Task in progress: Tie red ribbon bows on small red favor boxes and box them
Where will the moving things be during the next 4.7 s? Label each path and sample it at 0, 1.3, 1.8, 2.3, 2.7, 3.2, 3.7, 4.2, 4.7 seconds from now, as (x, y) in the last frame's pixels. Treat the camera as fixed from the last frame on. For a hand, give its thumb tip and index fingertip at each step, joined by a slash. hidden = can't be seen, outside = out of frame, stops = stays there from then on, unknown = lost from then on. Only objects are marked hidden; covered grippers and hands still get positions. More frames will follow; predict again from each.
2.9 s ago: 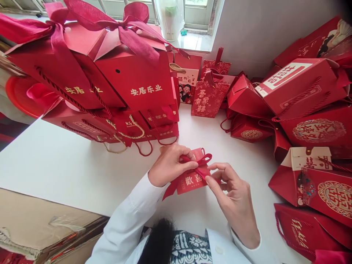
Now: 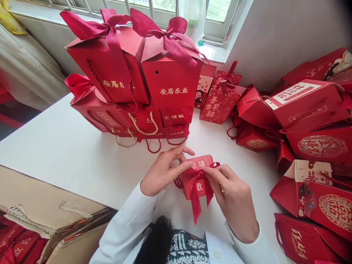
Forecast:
small red favor box with ribbon bow and 欢喜 lettering: (197, 177) (198, 177) (202, 179) (200, 180) (199, 182) (201, 181) (203, 180) (203, 184) (199, 182)
left hand: (195, 161)/(195, 157) (192, 162)/(188, 155) (190, 190)/(196, 192) (209, 205)/(207, 196) (191, 201)/(191, 205) (190, 199)/(180, 202) (191, 203)/(180, 205) (199, 214)/(187, 210) (198, 208)/(184, 206)
right hand: (213, 175)/(202, 168) (222, 178)/(218, 164) (219, 174)/(212, 173) (205, 174)/(200, 174) (204, 177)/(201, 177) (211, 181)/(206, 174) (222, 167)/(215, 170) (206, 176)/(205, 170) (191, 164)/(199, 169)

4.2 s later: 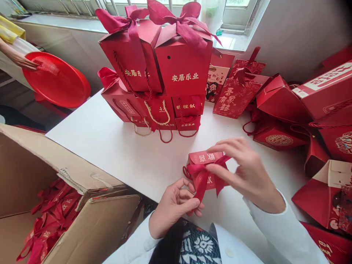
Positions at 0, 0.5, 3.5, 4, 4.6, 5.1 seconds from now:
red favor box with ribbon bow and gold 安居乐业 lettering: (184, 62) (184, 62) (184, 62) (184, 62) (184, 62) (174, 69)
left hand: (202, 198)/(191, 194) (202, 193)/(189, 190) (27, 171)/(21, 162) unknown
right hand: (211, 162)/(211, 155) (197, 151)/(205, 156) unknown

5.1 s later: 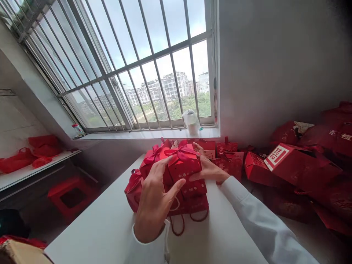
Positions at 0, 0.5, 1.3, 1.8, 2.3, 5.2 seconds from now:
red favor box with ribbon bow and gold 安居乐业 lettering: (184, 165) (201, 195) outside outside outside hidden
left hand: (181, 175)/(174, 155) (220, 229)/(215, 211) (222, 248)/(229, 242) (221, 250)/(229, 247) outside/(224, 239) unknown

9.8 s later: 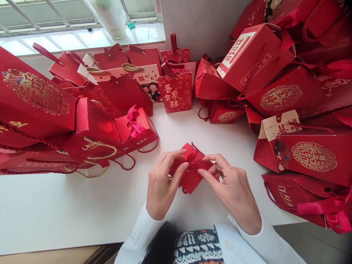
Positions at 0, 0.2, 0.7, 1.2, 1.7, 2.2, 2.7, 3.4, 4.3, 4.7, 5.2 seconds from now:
red favor box with ribbon bow and gold 前程似锦 lettering: (190, 169) (187, 169) (184, 170) (184, 170) (186, 171) (186, 172) (188, 176) (188, 176) (188, 177) (186, 178) (184, 181)
left hand: (183, 162)/(185, 154) (169, 168)/(172, 159) (177, 170)/(176, 172) (175, 156)/(175, 162) (176, 159)/(175, 168) (177, 156)/(177, 167) (178, 157)/(173, 171) (176, 163)/(172, 174) (176, 163)/(173, 174) (171, 163)/(167, 154) (174, 185)/(171, 189)
right hand: (202, 169)/(204, 163) (210, 167)/(207, 162) (189, 175)/(178, 170) (192, 172)/(184, 175) (199, 159)/(193, 144) (192, 162)/(195, 167) (198, 167)/(205, 175) (200, 170)/(207, 180) (197, 169)/(208, 181) (200, 167)/(203, 168) (172, 172)/(179, 176)

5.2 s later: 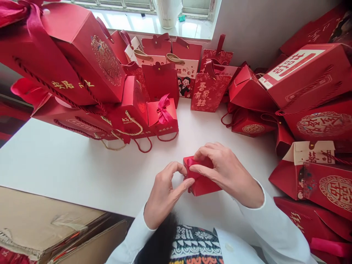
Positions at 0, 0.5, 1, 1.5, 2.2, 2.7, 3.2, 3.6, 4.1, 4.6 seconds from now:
red favor box with ribbon bow and gold 前程似锦 lettering: (202, 175) (205, 175) (206, 176) (210, 174) (207, 175) (208, 174) (210, 175) (209, 173) stops
left hand: (192, 176)/(187, 179) (196, 189)/(188, 198) (196, 191)/(184, 196) (201, 175)/(200, 176) (200, 174)/(206, 175) (199, 165)/(200, 163) (194, 161)/(204, 163) (191, 158)/(201, 159) (202, 162)/(205, 165) (194, 179)/(188, 182)
right hand: (193, 164)/(199, 169) (201, 156)/(205, 164) (199, 155)/(202, 158) (214, 167)/(218, 176) (212, 161)/(216, 171) (215, 158)/(216, 167) (214, 166)/(211, 158) (215, 161)/(215, 149) (214, 159)/(214, 150) (215, 167)/(213, 173)

